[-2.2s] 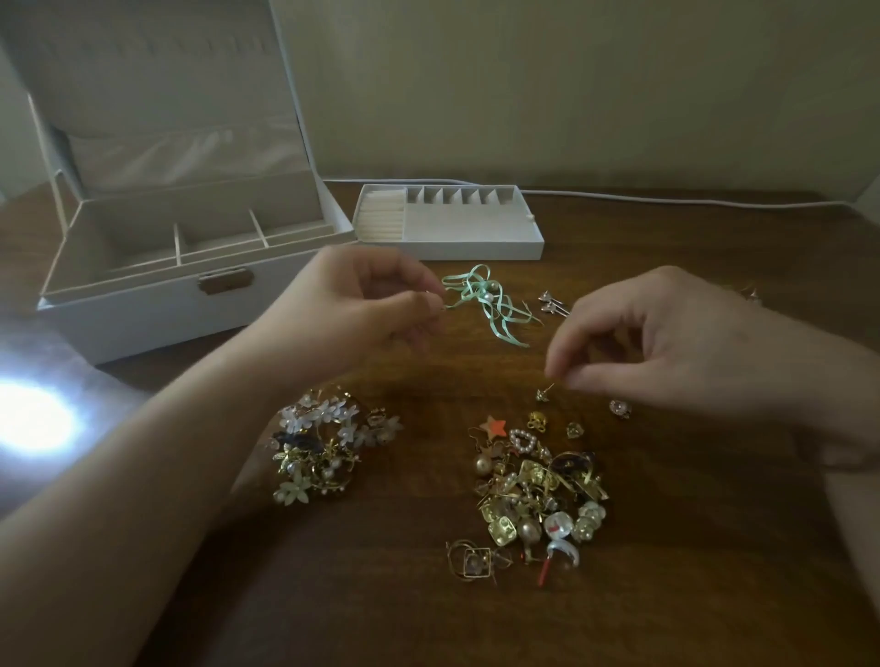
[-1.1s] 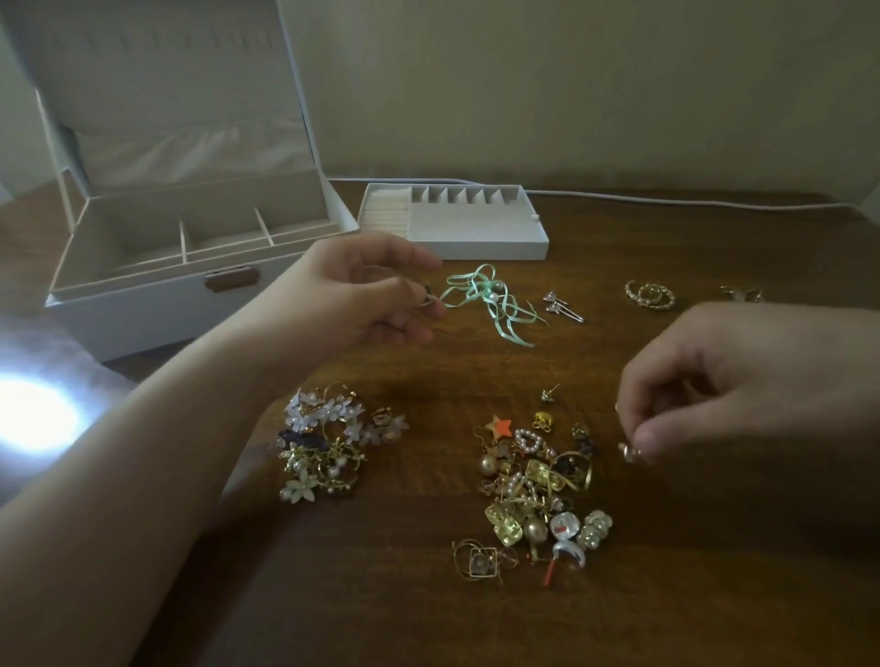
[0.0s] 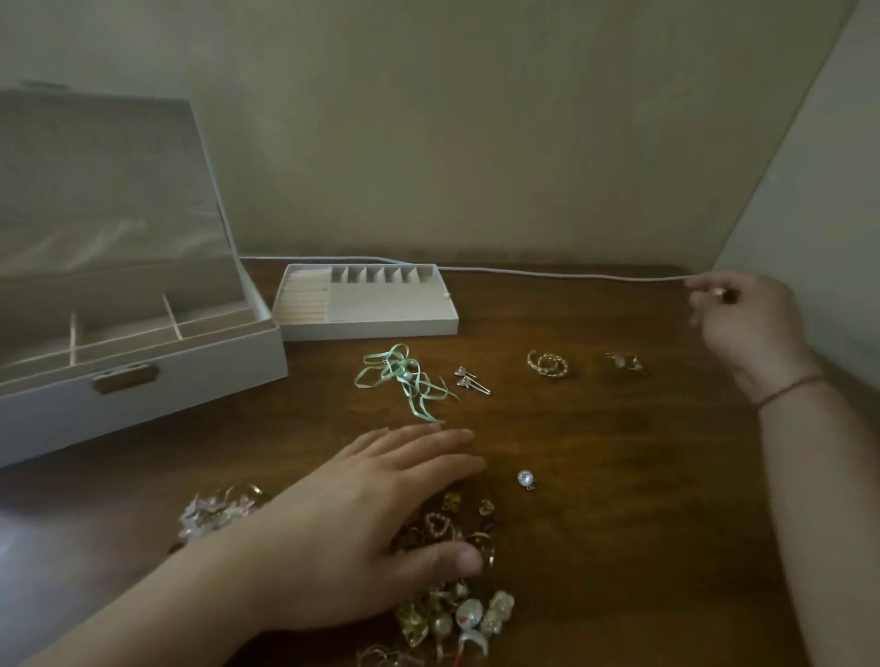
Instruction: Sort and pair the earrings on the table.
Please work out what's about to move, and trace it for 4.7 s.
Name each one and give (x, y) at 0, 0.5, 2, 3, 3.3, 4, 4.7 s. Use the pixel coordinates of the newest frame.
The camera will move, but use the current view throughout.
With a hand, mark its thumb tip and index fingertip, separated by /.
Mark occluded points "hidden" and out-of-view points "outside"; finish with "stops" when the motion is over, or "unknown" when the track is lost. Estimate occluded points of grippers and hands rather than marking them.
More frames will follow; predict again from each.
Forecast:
beaded gold hoop earring: hidden hidden hidden hidden (286, 500) (382, 470) (384, 467)
left hand: (491, 562)/(507, 441) (466, 598)/(499, 494) (344, 410)/(340, 411) (247, 305)/(259, 327) (249, 304)/(261, 326) (257, 397)/(261, 421) (274, 376)/(279, 391)
right hand: (698, 296)/(674, 290) (668, 355)/(668, 336) (337, 392)/(339, 377) (262, 640)/(264, 626) (285, 513)/(263, 506) (375, 463)/(363, 458) (333, 491)/(325, 472)

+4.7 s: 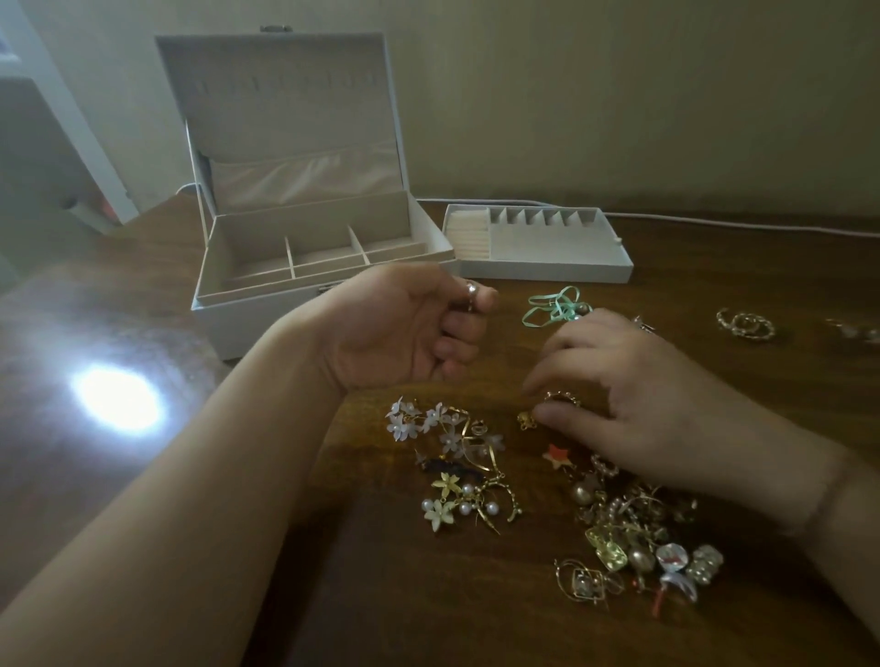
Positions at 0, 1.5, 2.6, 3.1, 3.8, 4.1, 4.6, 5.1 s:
round white stone earring: (472, 292) (498, 304) (508, 316) (536, 379) (558, 461) (550, 415) (546, 409) (545, 444)
left hand: (478, 298)/(487, 312) (488, 312)/(513, 345) (504, 327)/(519, 358) (533, 387)/(532, 402) (563, 467)/(562, 464) (559, 415)/(550, 421) (556, 410)/(547, 419) (558, 442)/(548, 454)
right hand: (532, 413)/(515, 397) (508, 445)/(489, 430) (596, 476)/(571, 457) (663, 522)/(650, 506) (670, 558)/(636, 537) (646, 562)/(620, 527) (655, 485)/(634, 494) (619, 477)/(606, 478)

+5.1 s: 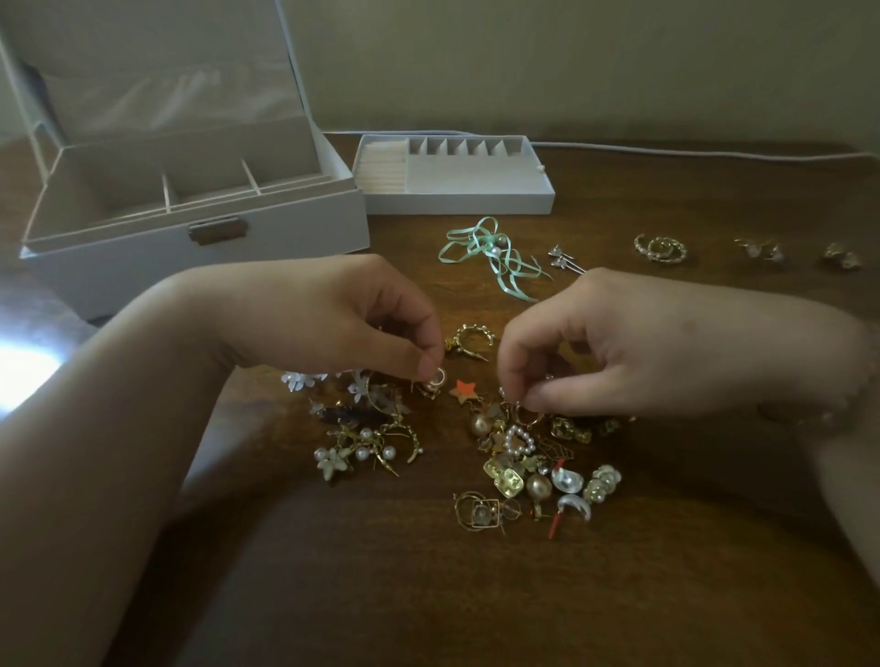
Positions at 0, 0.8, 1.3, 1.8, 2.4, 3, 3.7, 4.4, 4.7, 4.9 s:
round white stone earring: (437, 377) (431, 378) (424, 420) (420, 415) (419, 416) (376, 317) (337, 322) (396, 315) (400, 360) (398, 372)
beaded gold hoop earring: (399, 444) (399, 444) (399, 444) (399, 444) (399, 444) (399, 444) (399, 444) (590, 332) (554, 348) (513, 360)
bunch of thin gold hoop earrings: hidden (629, 399) (629, 399) (629, 399) (629, 389) (650, 268) (379, 331) (595, 266) (559, 271) (524, 262)
flower earrings with pearls: (333, 462) (333, 462) (333, 462) (333, 462) (333, 462) (333, 462) (333, 462) (588, 368) (541, 421) (518, 422)
left hand: (447, 373)/(444, 388) (440, 376)/(441, 390) (435, 427)/(436, 425) (431, 422)/(433, 425) (430, 420)/(432, 420) (378, 322)/(368, 332) (346, 311)/(342, 325) (397, 303)/(399, 319) (416, 353)/(407, 363) (402, 392)/(399, 392)
right hand: (518, 405)/(502, 407) (587, 371)/(571, 380) (580, 357)/(578, 360) (597, 359)/(593, 360) (590, 394)/(584, 383) (615, 248)/(577, 261) (319, 370)/(397, 360) (580, 209)/(606, 241) (539, 223)/(553, 246) (512, 214)/(503, 219)

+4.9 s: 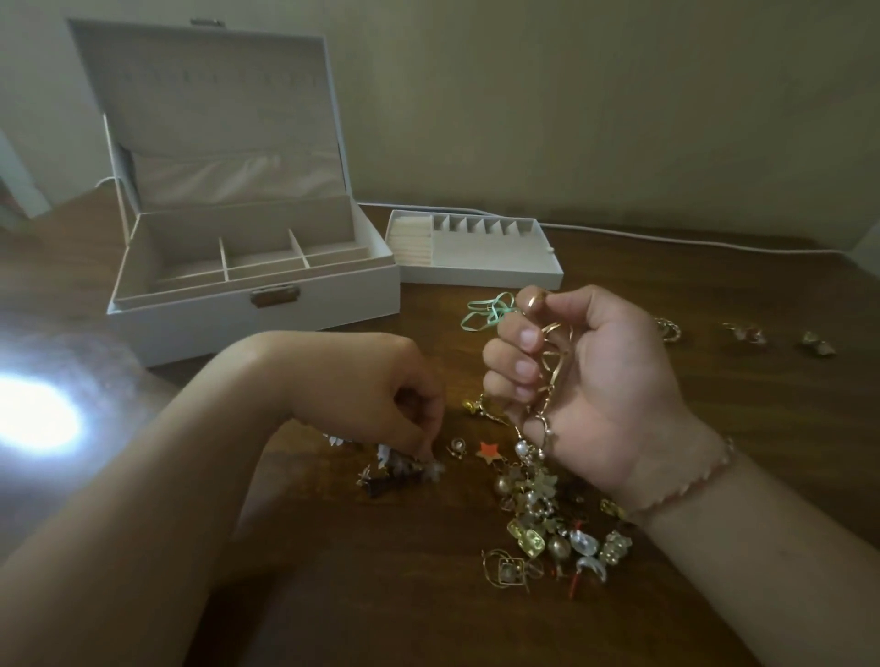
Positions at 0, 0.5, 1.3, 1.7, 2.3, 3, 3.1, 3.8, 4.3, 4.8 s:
round white stone earring: (431, 432) (424, 456) stops
beaded gold hoop earring: (497, 405) (497, 405) (497, 405) hidden hidden hidden (527, 395) (498, 380) stops
beaded gold hoop earring: (538, 429) (522, 365) (526, 335) (531, 402) (508, 408) (492, 370) (494, 380) (488, 384) stops
bunch of thin gold hoop earrings: (553, 351) (564, 315) (634, 297) hidden hidden outside stops
flower earrings with pearls: (543, 485) (541, 461) stops
left hand: (433, 451)/(431, 451) (553, 372)/(513, 399) (529, 339)/(532, 335) (556, 394)/(541, 403) (518, 396)/(519, 408) (500, 370)/(498, 355) (503, 373)/(505, 359) (463, 410)/(488, 404) (449, 448)/(467, 445) (428, 448)/(445, 444)
right hand: (537, 305)/(532, 311) (581, 261)/(570, 255) (639, 256)/(620, 256) outside (872, 314)/outside (499, 415)/(496, 416) (519, 382)/(521, 390) (589, 320)/(569, 317) (647, 471)/(589, 433) (635, 489)/(601, 448)

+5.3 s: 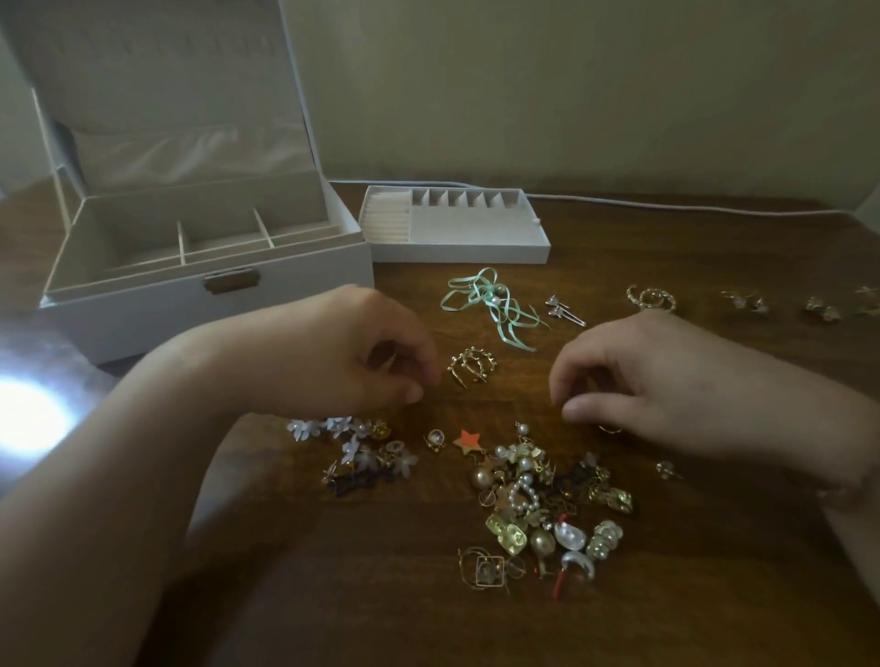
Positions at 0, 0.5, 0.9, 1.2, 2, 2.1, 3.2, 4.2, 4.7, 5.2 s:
tiny yellow-gold stud earring: hidden hidden (527, 458) (527, 458) (626, 321) (603, 345) (561, 372) stops
orange star earring: (467, 441) (477, 460) (484, 476) (475, 473) stops
flower earrings with pearls: (524, 455) (522, 465) (452, 434) (419, 444) hidden hidden (414, 452) (414, 452) (414, 452) (415, 443)
left hand: (423, 396)/(443, 388) (507, 460)/(554, 444) (462, 460)/(489, 438) (406, 444)/(434, 446) (536, 449)/(575, 388) (542, 466)/(600, 392) (351, 268)/(398, 269) (397, 352)/(439, 360) (416, 415)/(447, 406) (436, 487)/(473, 424)
right hand: (554, 411)/(547, 405) (581, 391)/(571, 384) (578, 400)/(571, 392) (542, 456)/(513, 436) (614, 329)/(606, 316) (597, 358)/(584, 345) (701, 549)/(644, 473) (611, 389)/(597, 374) (602, 440)/(590, 414) (582, 453)/(562, 428)

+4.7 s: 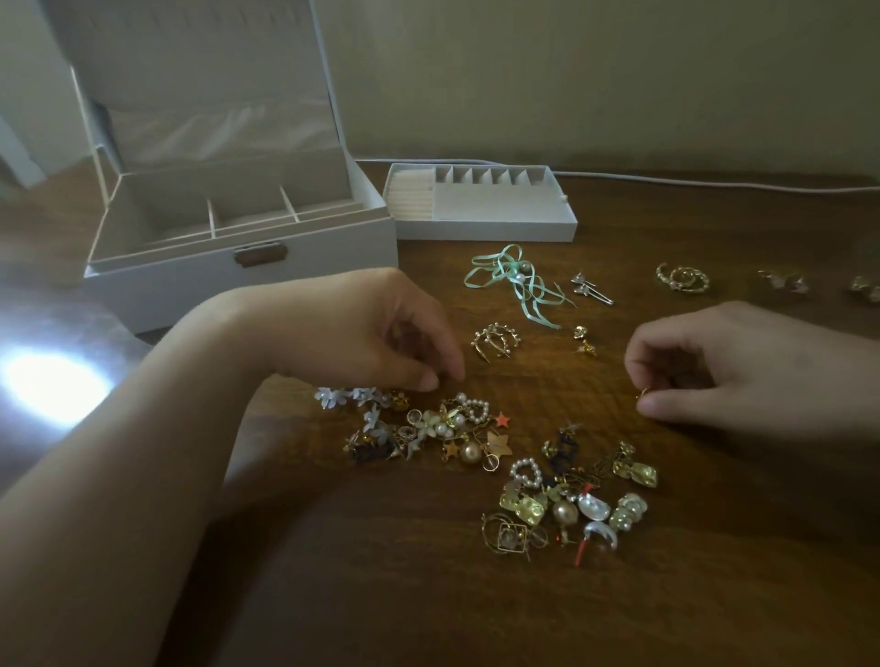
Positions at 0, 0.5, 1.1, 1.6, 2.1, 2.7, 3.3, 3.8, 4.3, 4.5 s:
square gold wire earring: (512, 538) (512, 538) (512, 538) (510, 516) (509, 522) (469, 416) (430, 312) (408, 279) (419, 286) (421, 290)
flower earrings with pearls: (436, 424) (437, 415) (440, 402) hidden hidden hidden (429, 410) stops
gold ring earring with crystal: (645, 397) hidden hidden hidden (624, 394) stops
left hand: (440, 387)/(470, 379) (459, 456)/(496, 397) (438, 404)/(476, 376) (491, 558)/(522, 494) (512, 538)/(510, 507) (506, 436)/(521, 424) (436, 307)/(461, 292) (406, 268)/(420, 243) (419, 278)/(438, 250) (421, 284)/(443, 254)
right hand: (627, 416)/(616, 389) (609, 423)/(589, 398) (579, 402)/(559, 406) (607, 370)/(579, 372) (618, 388)/(579, 371) (538, 394)/(538, 420) (557, 396)/(533, 396) unknown

